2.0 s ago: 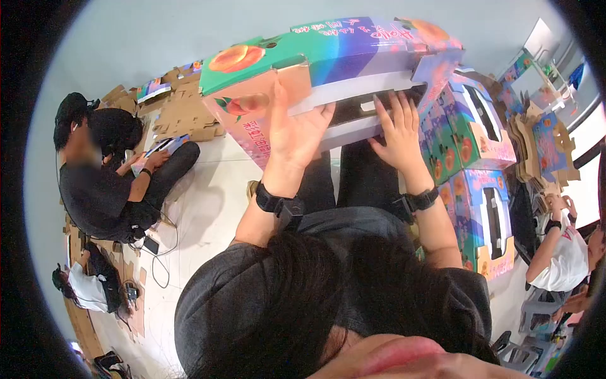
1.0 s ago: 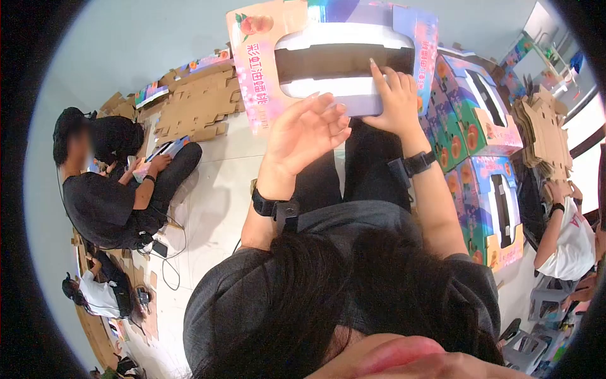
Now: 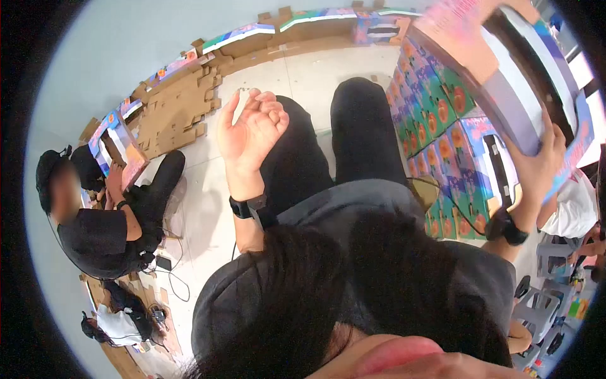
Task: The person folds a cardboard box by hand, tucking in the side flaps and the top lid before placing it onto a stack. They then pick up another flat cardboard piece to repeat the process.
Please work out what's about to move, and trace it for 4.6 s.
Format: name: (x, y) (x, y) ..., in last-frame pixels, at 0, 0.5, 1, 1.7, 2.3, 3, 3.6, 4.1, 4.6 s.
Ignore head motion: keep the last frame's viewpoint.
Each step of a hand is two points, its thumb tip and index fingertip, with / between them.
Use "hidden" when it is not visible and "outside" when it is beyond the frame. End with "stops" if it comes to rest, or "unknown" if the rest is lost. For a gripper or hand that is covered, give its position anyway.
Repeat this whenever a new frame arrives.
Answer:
colorful peach-print cardboard box: (511, 83) (518, 172) (507, 165) (492, 114) (386, 60) (438, 112) (533, 127) (504, 164) (516, 161)
left hand: (234, 95)/(249, 94) (238, 99)/(253, 98) (241, 97)/(256, 99) (402, 150)/(364, 50) (338, 133)/(278, 81) (360, 155)/(343, 104) (330, 130)/(304, 81) (332, 132)/(326, 97) (299, 115)/(302, 109)
right hand: (512, 132)/(544, 106) (517, 209)/(541, 198) (502, 191)/(523, 181) (497, 181)/(522, 161) (425, 113)/(439, 80) (524, 145)/(500, 115) (518, 162)/(537, 134) (497, 186)/(513, 151) (405, 109)/(416, 114)

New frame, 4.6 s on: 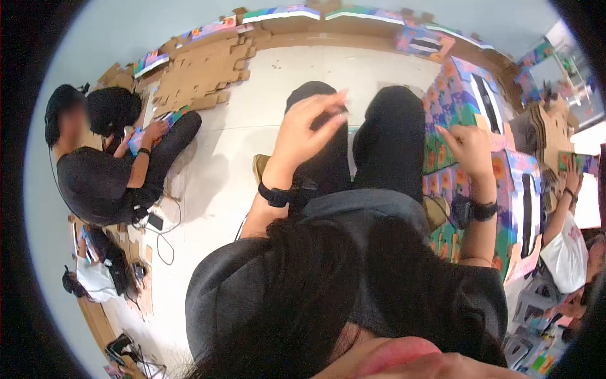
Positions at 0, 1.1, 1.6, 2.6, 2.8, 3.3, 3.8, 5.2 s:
colorful peach-print cardboard box: (151, 133) (151, 133) (151, 133) (151, 133) (151, 133) (256, 157) (258, 157) (346, 13)
left hand: (346, 108)/(349, 103) (317, 114)/(314, 84) (306, 110)/(302, 85) (247, 144)/(236, 144) (247, 158)/(236, 160) (267, 175)/(253, 155) (276, 164)/(261, 162) (334, 112)/(320, 63)
right hand: (443, 130)/(451, 137) (392, 97)/(392, 84) (392, 96)/(391, 84) (389, 95)/(388, 84) (386, 95)/(384, 84) (388, 88)/(386, 81) (386, 85)/(385, 82) (393, 132)/(400, 120)

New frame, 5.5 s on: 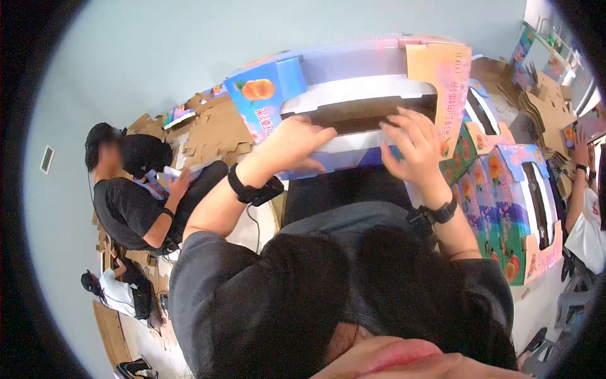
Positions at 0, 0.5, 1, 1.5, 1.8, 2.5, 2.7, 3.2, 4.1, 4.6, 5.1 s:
colorful peach-print cardboard box: (355, 106) (359, 94) (363, 101) (351, 114) (357, 113) (363, 113) (352, 108) (338, 110) (341, 116) (343, 125) (341, 99)
left hand: (321, 170)/(328, 138) (367, 152)/(354, 116) (352, 138)/(349, 119) (271, 147)/(311, 113) (275, 136)/(310, 97) (298, 137)/(330, 99) (281, 125)/(309, 92) (263, 148)/(292, 102) (255, 172)/(293, 111) (257, 177)/(297, 113) (292, 116)/(347, 129)
right hand: (386, 140)/(385, 126) (387, 112)/(398, 117) (373, 136)/(388, 135) (367, 159)/(382, 151) (370, 158)/(385, 156) (376, 164)/(389, 149) (384, 148)/(392, 128) (382, 125)/(381, 134) (428, 144)/(389, 90) (435, 134)/(396, 98) (418, 103)/(388, 75)

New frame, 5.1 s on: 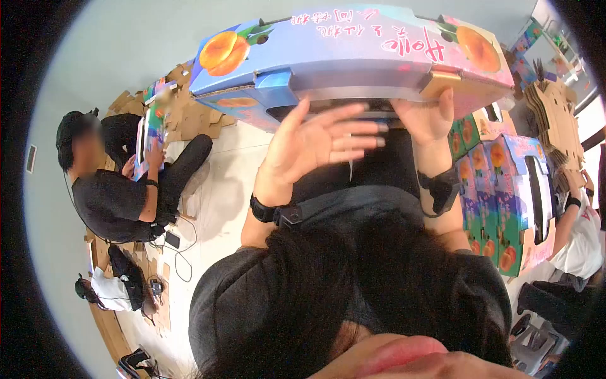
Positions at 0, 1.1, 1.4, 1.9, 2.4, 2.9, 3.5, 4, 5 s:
colorful peach-print cardboard box: (352, 71) (352, 74) (353, 74) (360, 67) (351, 55) (339, 56) (342, 42) (341, 43) (380, 19)
left hand: (300, 90)/(364, 108) (293, 143)/(273, 118) (292, 134)/(283, 123) (277, 120)/(273, 108) (319, 134)/(311, 112) (317, 126)/(306, 106) (301, 86)/(302, 75) (293, 82)/(297, 74) (320, 103)/(294, 72)
right hand: (452, 91)/(415, 52) (441, 93)/(382, 107) (411, 109)/(390, 110) (390, 87)/(408, 100) (391, 70)/(408, 91) (386, 71)/(400, 84) (369, 85)/(384, 39) (364, 96)/(372, 38) (390, 67)/(395, 24)

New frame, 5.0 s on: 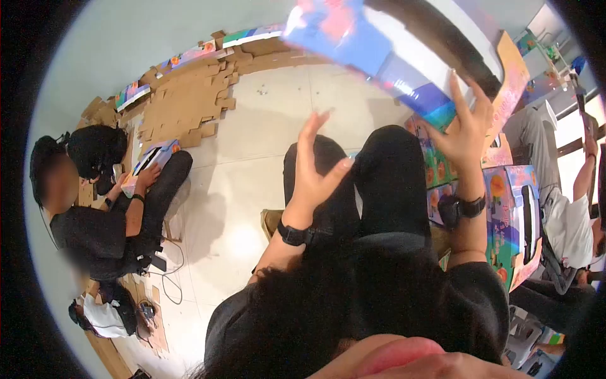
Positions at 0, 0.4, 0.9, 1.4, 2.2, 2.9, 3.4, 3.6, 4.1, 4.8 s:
colorful peach-print cardboard box: (421, 52) (476, 68) (488, 108) (482, 100) (489, 113) stops
colorful peach-print cardboard box: (150, 163) (150, 163) (150, 163) (150, 163) (150, 163) (255, 208) (259, 192) (249, 171) (217, 85) (314, 81)
left hand: (349, 158)/(316, 113) (364, 164)/(359, 142) (370, 166)/(369, 158) (367, 170)/(364, 165) (239, 189)/(227, 184) (275, 215)/(272, 216) (283, 195)/(266, 191) (277, 183)/(259, 174) (261, 128)/(242, 111) (360, 180)/(385, 105)
right hand: (429, 117)/(450, 73) (475, 90)/(491, 67) (477, 119)/(494, 106) (474, 128)/(490, 106) (412, 134)/(404, 123) (426, 125)/(414, 124) (424, 124)/(414, 121) (425, 127)/(415, 123) (424, 133)/(419, 127) (450, 155)/(464, 134)

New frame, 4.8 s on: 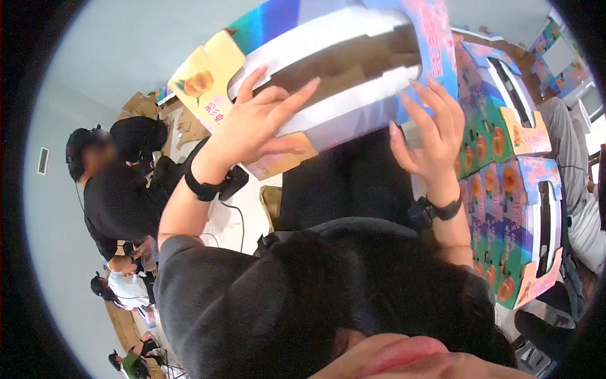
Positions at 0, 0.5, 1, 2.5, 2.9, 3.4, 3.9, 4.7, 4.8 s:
colorful peach-print cardboard box: (327, 76) (333, 62) (338, 62) (339, 76) stops
left hand: (303, 149)/(312, 82) (315, 133)/(336, 105) (339, 130)/(339, 84) (255, 114)/(300, 71) (244, 112)/(295, 81) (241, 113)/(288, 74) (243, 101)/(280, 61) (233, 88)/(278, 60) (226, 88)/(278, 61)
right hand: (397, 123)/(402, 97) (356, 88)/(382, 93) (359, 90)/(384, 97) (367, 124)/(387, 128) (368, 127)/(386, 126) (367, 128)/(385, 126) (364, 124)/(379, 128) stops

